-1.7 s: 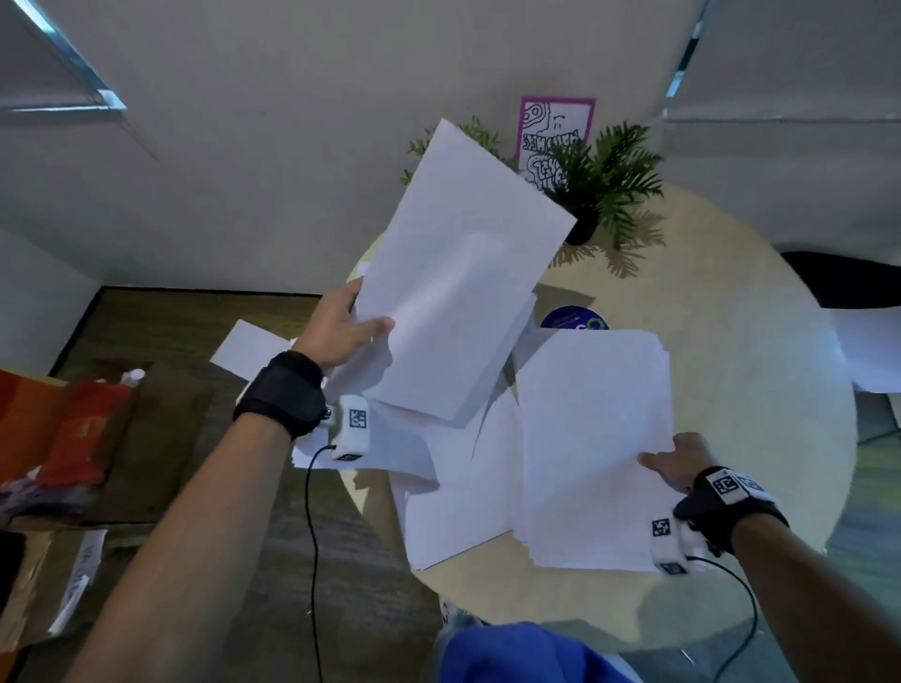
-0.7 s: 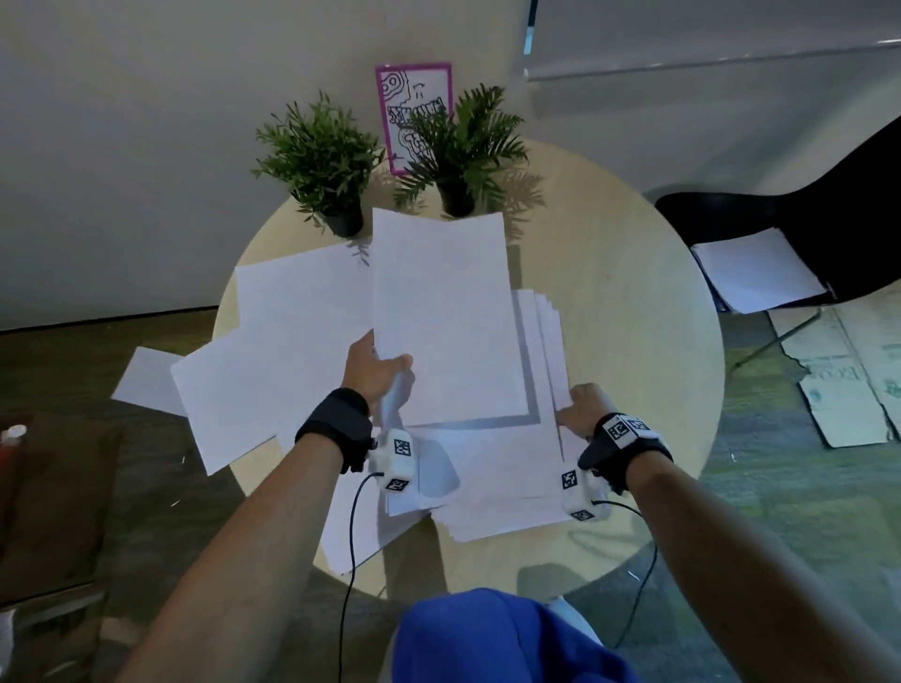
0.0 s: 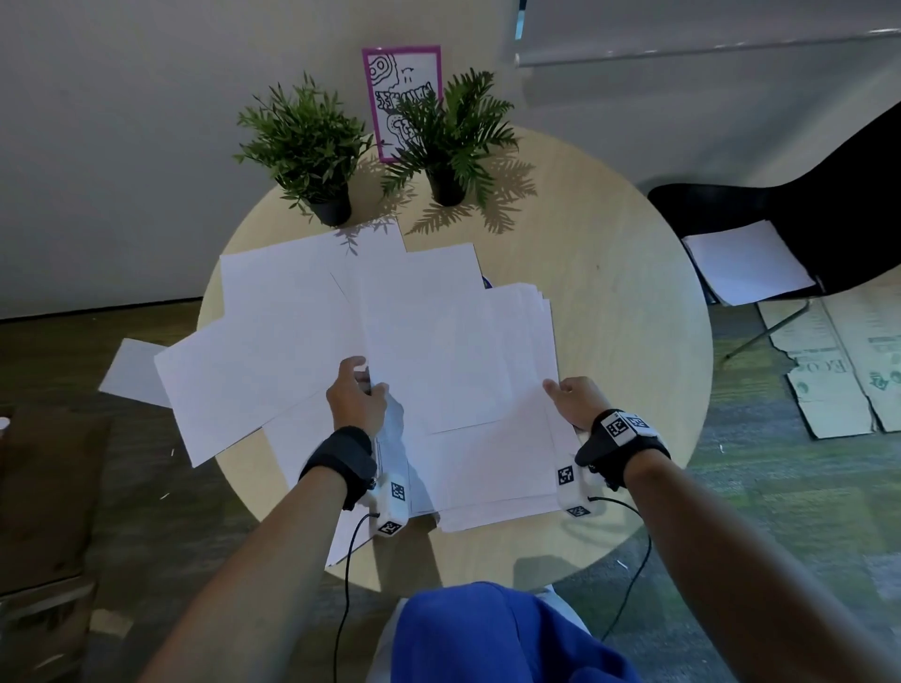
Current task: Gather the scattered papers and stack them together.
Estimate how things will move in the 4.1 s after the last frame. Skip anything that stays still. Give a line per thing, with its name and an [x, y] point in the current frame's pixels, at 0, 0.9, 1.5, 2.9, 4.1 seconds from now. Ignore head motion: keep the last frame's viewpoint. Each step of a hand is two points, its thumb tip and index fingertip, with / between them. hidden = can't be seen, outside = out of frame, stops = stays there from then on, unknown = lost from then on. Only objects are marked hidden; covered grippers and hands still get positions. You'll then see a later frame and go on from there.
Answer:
white paper sheet: [434, 338] [468, 335] [475, 327] [463, 388] hidden
large stack of white paper: [490, 423] [493, 412] [495, 415] [501, 417] [503, 398]
left hand: [381, 384]/[366, 361] [438, 392]/[413, 365] [411, 315]/[401, 299] [417, 369]/[413, 332] [207, 426]/[158, 427]
right hand: [549, 383]/[568, 404] [535, 382]/[559, 399] [532, 379]/[558, 395] [552, 349]/[557, 380] [529, 400]/[569, 381]

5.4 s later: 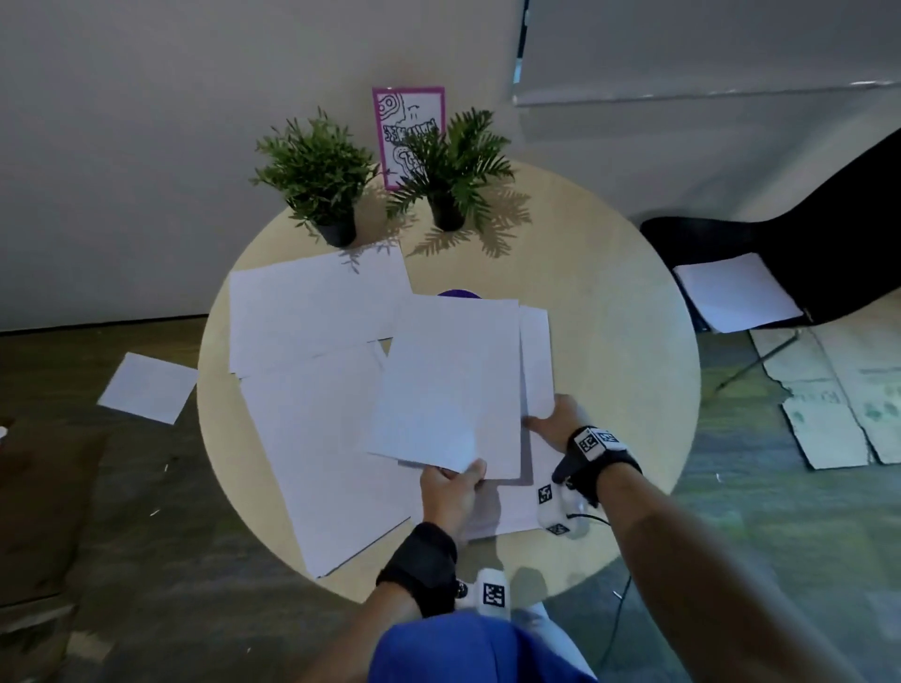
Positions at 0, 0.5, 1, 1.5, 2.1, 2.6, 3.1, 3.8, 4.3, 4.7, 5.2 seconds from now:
large stack of white paper: [524, 423] [486, 430] [482, 419] [485, 417] [493, 413] [492, 414] [490, 414] [493, 414] [491, 412] [488, 413] [510, 387]
white paper sheet: [450, 383] [482, 402] hidden hidden hidden hidden hidden hidden hidden hidden hidden
thin bunch of white sheets: [331, 451] [331, 451] [331, 451] [331, 451] [325, 445] [329, 444] [331, 441] [337, 432] [337, 432] [306, 452] [389, 433]
left hand: [485, 463]/[472, 473] [526, 497]/[526, 506] [442, 406]/[431, 389] [419, 404]/[397, 382] [296, 411]/[267, 430] [307, 429]/[287, 446] [318, 432]/[299, 437] [330, 438]/[306, 441] [332, 439]/[299, 445] [312, 451]/[305, 424] [342, 394]/[332, 362]
right hand: [518, 420]/[539, 416] [516, 398]/[544, 420] [517, 418]/[546, 412] [517, 418]/[546, 415] [522, 419]/[556, 415] [521, 418]/[548, 428] [522, 417]/[551, 427] [521, 420]/[547, 421] stops

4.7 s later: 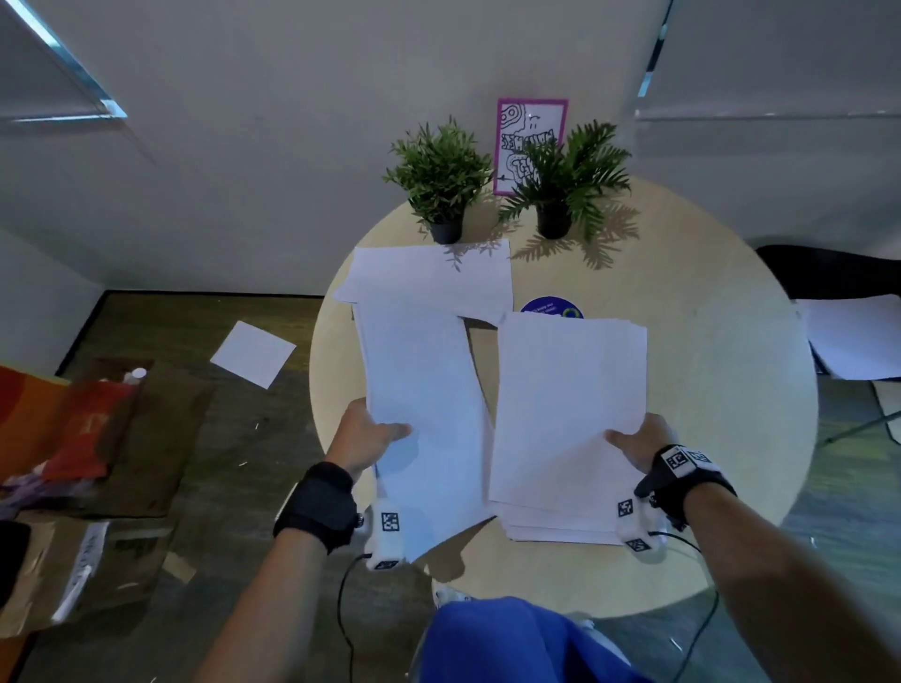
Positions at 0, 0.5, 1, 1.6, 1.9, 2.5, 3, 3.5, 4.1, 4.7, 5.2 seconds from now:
large stack of white paper: [569, 423] [591, 400] [554, 432] [559, 424] [563, 428] [581, 431] stops
thin bunch of white sheets: [425, 423] [496, 414] [547, 418] hidden hidden hidden hidden hidden hidden hidden hidden
thin bunch of white sheets: [428, 279] [428, 279] [428, 279] [428, 279] [428, 279] [431, 290] [431, 292] [431, 291] [430, 296] [391, 269] [452, 282]
left hand: [414, 426]/[409, 401] [460, 376]/[449, 347] [520, 414]/[481, 380] [539, 418]/[501, 396] [478, 367]/[455, 358] [382, 311]/[345, 311] [389, 320]/[339, 314] [374, 309]/[351, 312] [375, 305]/[351, 308] [319, 287]/[308, 281] [421, 320]/[415, 330]
right hand: [602, 435]/[633, 434] [600, 434]/[625, 436] [623, 405]/[634, 441] [607, 427]/[634, 441] [600, 430]/[628, 438] [605, 442]/[630, 437] [545, 350]/[569, 348] [482, 289]/[515, 282] [485, 295]/[504, 280] [465, 272]/[467, 265] [524, 336]/[529, 323]

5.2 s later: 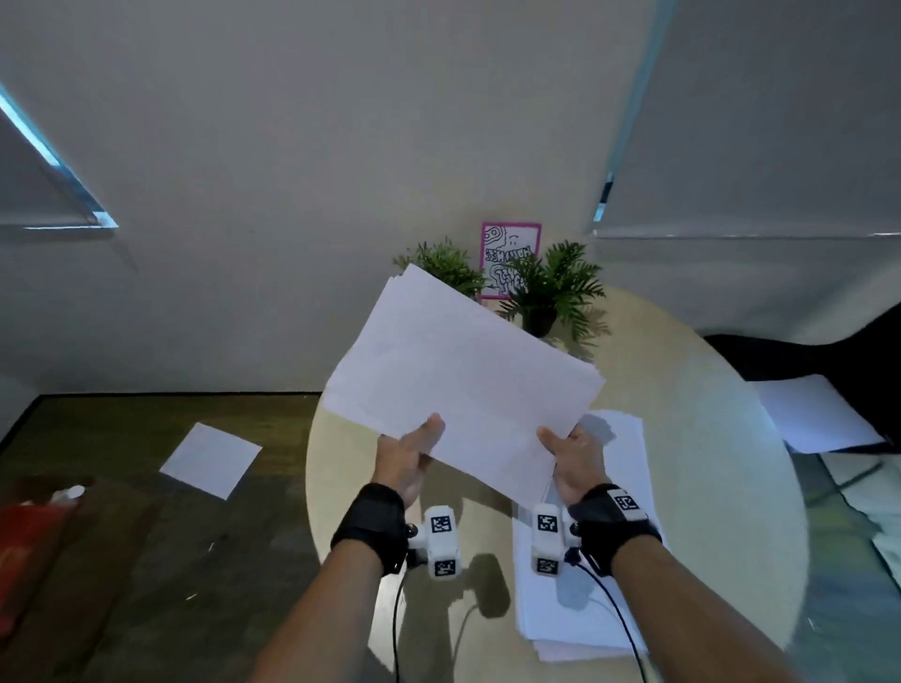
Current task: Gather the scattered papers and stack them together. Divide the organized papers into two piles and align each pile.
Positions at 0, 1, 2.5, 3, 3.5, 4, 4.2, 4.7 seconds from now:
large stack of white paper: [588, 532] [561, 520] [566, 517] [564, 518] [568, 515] [574, 516] [571, 523] [562, 512]
thin bunch of white sheets: [462, 383] [583, 510] hidden hidden hidden hidden hidden hidden
left hand: [443, 423]/[429, 432] [549, 492]/[532, 473] [553, 495]/[517, 487] [551, 494]/[522, 485] [556, 496]/[529, 479] [557, 497]/[535, 478] [562, 499]/[533, 489] [547, 513]/[543, 501]
right hand: [536, 433]/[538, 420] [655, 517]/[658, 494] [627, 504]/[655, 490] [627, 505]/[655, 491] [628, 504]/[654, 492] [624, 503]/[653, 493] [629, 505]/[658, 493] [619, 501]/[644, 487]

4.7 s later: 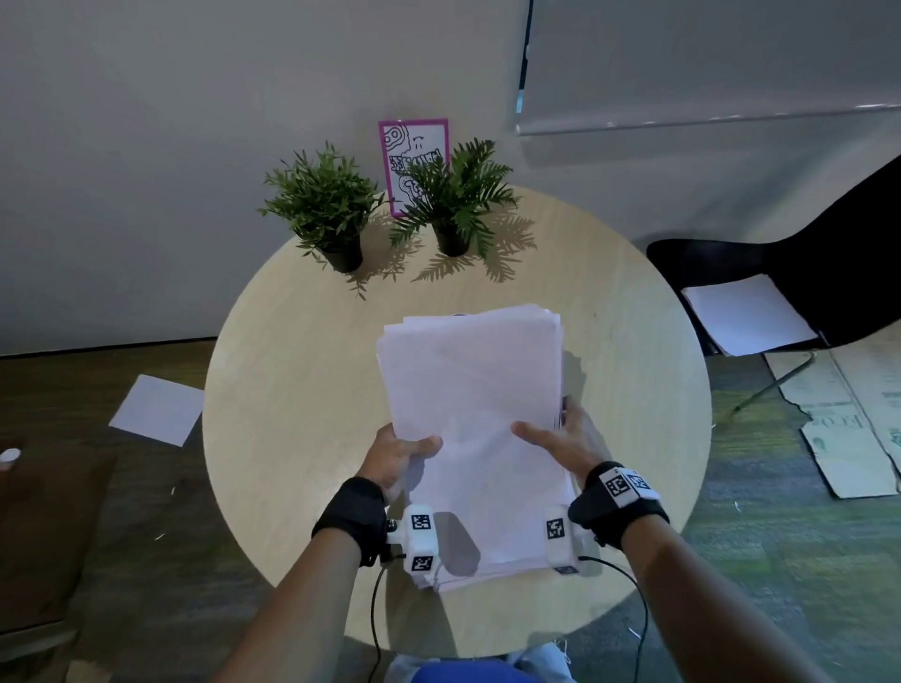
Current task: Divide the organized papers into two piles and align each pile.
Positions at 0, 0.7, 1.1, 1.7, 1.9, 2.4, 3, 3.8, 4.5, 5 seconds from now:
large stack of white paper: [479, 437] [440, 381] [404, 406] [377, 433] [378, 431] [376, 430] [352, 428] stops
half pile of white paper: hidden hidden hidden hidden hidden hidden [412, 396] [583, 348] stops
left hand: [440, 444]/[438, 432] [393, 396]/[385, 372] [348, 391]/[338, 356] [319, 415]/[310, 398] [319, 417]/[307, 421] [311, 425]/[305, 420] [348, 407]/[348, 361] [523, 353]/[501, 320] [510, 337]/[495, 304] [505, 338]/[494, 310]
right hand: [510, 426]/[545, 408] [491, 373]/[505, 347] [437, 368]/[450, 345] [413, 408]/[429, 382] [408, 405]/[426, 398] [408, 408]/[429, 385] [442, 386]/[478, 369] [634, 371]/[648, 352] [620, 362]/[656, 335] [649, 349]/[666, 300]

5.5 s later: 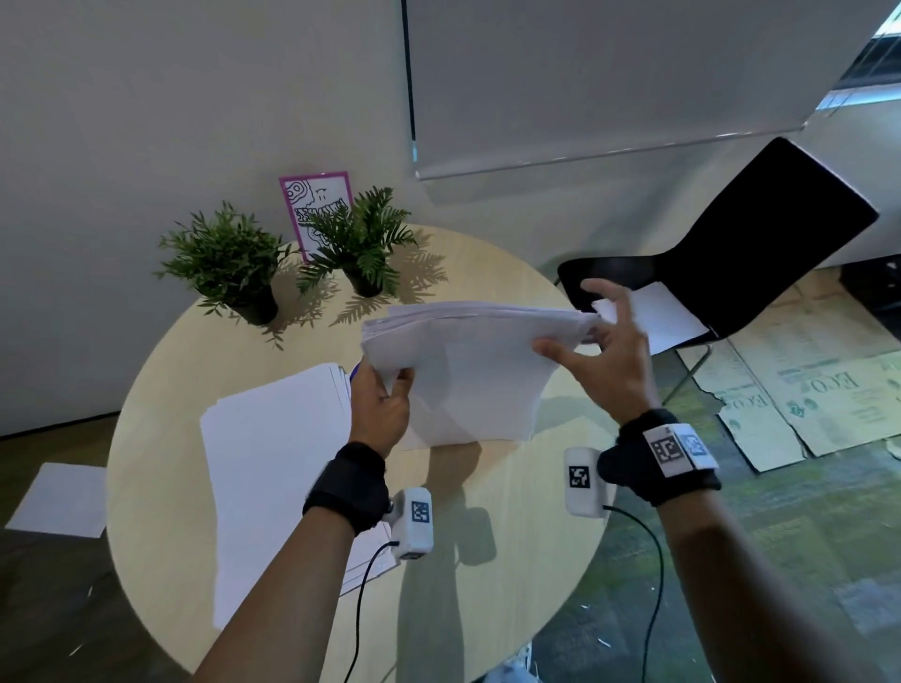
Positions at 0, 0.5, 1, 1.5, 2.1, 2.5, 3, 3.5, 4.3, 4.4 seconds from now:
half pile of white paper: [472, 369] [472, 372] [465, 381] [467, 358] [466, 380] [475, 361] [463, 381] [473, 431] stops
left hand: [408, 367]/[396, 341] [413, 380]/[377, 345] [420, 382]/[384, 351] [395, 354]/[379, 330] [402, 394]/[384, 367] [404, 392]/[386, 367] [411, 407]/[405, 390] [414, 455]/[422, 458] [332, 447]/[320, 443] [284, 466]/[267, 463]
right hand: [538, 343]/[577, 302] [518, 377]/[531, 369] [508, 388]/[530, 359] [525, 362]/[536, 343] [514, 397]/[523, 380] [516, 400]/[522, 384] [518, 400]/[524, 394] [523, 426]/[540, 405] [429, 433]/[445, 417] [378, 456]/[398, 440]

